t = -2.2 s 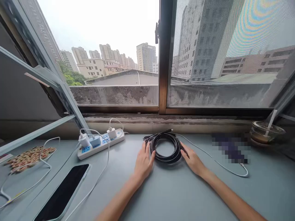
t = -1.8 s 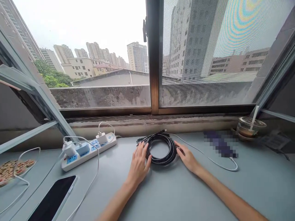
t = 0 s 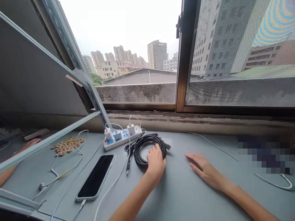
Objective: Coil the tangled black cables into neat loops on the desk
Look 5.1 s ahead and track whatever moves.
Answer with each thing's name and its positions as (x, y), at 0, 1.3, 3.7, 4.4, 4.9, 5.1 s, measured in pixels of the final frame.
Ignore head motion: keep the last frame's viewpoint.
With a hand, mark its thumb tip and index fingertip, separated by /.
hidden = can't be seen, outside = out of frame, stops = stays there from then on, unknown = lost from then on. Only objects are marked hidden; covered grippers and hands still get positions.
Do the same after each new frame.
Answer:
bundle of black cables: (148, 152) (151, 144) stops
black HDMI cable: hidden (151, 112) (196, 116) (228, 126) (216, 131) (206, 124)
left hand: (165, 157)/(159, 149) (161, 120)/(164, 117) (134, 120)/(147, 138) (209, 123)/(199, 108) (185, 109)/(181, 129) (180, 107)/(168, 130)
right hand: (191, 165)/(184, 156) (189, 163)/(182, 159) (276, 98)/(242, 91) (226, 112)/(224, 96) (235, 114)/(237, 103) (220, 111)/(222, 102)

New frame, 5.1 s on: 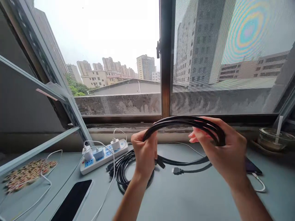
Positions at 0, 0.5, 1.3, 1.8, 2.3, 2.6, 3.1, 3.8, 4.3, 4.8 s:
black HDMI cable: (184, 142) (181, 133) (174, 122) (202, 135) (181, 119) (172, 115) (181, 130) (180, 134) (178, 142) (181, 143)
left hand: (160, 126)/(150, 151) (153, 124)/(144, 146) (150, 121)/(153, 137) (190, 142)/(183, 163) (169, 121)/(169, 126) (155, 118)/(155, 119) (172, 129)/(165, 135) (147, 115)/(153, 143) (156, 119)/(157, 120) (171, 125)/(172, 129)
right hand: (195, 129)/(196, 120) (195, 130)/(194, 118) (190, 121)/(192, 110) (208, 129)/(209, 104) (195, 126)/(196, 109) (185, 122)/(202, 100) (188, 125)/(204, 103) (191, 129)/(197, 112) (185, 125)/(181, 118) (187, 125)/(185, 122)

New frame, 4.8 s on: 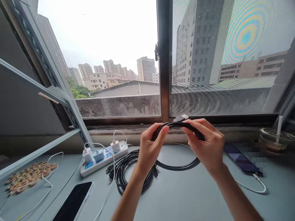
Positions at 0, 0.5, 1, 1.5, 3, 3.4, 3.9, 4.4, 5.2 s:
black HDMI cable: (178, 144) (172, 145) (177, 152) (173, 153) (176, 144) (177, 156) (176, 157) stops
left hand: (168, 127)/(170, 131) (167, 128)/(161, 141) (171, 130)/(160, 144) (168, 126)/(167, 127) (163, 138)/(162, 151) (167, 154)/(164, 152) (163, 147)/(160, 148) (145, 143)/(139, 154) (150, 164)/(146, 162)
right hand: (184, 127)/(183, 124) (179, 129)/(177, 126) (184, 131)/(180, 144) (172, 141)/(176, 132) (179, 129)/(182, 125) (180, 144)/(182, 142) (179, 146)/(180, 145) (181, 138)/(182, 136) (190, 120)/(187, 120)

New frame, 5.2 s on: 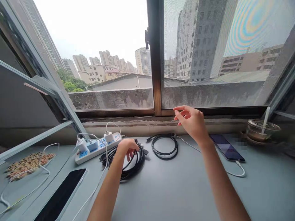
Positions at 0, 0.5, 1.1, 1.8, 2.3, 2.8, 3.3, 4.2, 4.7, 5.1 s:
black HDMI cable: (128, 155) (125, 145) (120, 123) (125, 124) (143, 133) (157, 123) (157, 150) (184, 185) (173, 180) (192, 207)
right hand: (175, 112)/(173, 112) (183, 110)/(180, 110) (130, 155)/(126, 142) (196, 110)/(183, 130) (274, 99)/(244, 96) (285, 109)/(244, 99) (171, 147)/(186, 115) (179, 142)/(179, 119) (182, 145)/(188, 120) unknown

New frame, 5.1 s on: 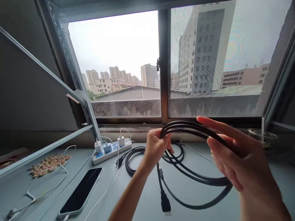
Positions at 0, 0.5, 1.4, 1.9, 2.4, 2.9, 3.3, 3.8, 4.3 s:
black HDMI cable: (196, 163) (181, 153) (170, 136) (171, 141) (165, 130) (170, 133) (171, 135) (173, 141) (171, 140)
right hand: (203, 139)/(198, 118) (183, 151)/(193, 126) (178, 123)/(183, 110) (182, 124)/(182, 119) (180, 124)/(178, 124) (173, 146)/(188, 159) (179, 133)/(176, 122) (182, 128)/(174, 114) (178, 126)/(173, 114)

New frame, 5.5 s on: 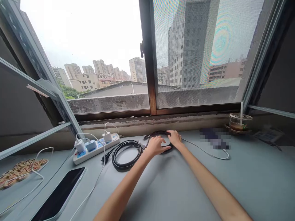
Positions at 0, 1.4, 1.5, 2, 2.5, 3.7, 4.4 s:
black HDMI cable: (160, 141) (155, 142) (154, 143) (151, 141) (151, 140) (158, 140) (156, 142)
left hand: (168, 148)/(165, 143) (171, 152)/(166, 150) (171, 152)/(166, 150) (172, 153)/(167, 151) (171, 153)/(166, 153) (166, 158)/(167, 155) (146, 156)/(149, 156)
right hand: (166, 133)/(166, 131) (168, 135)/(169, 134) (169, 135)/(169, 134) stops

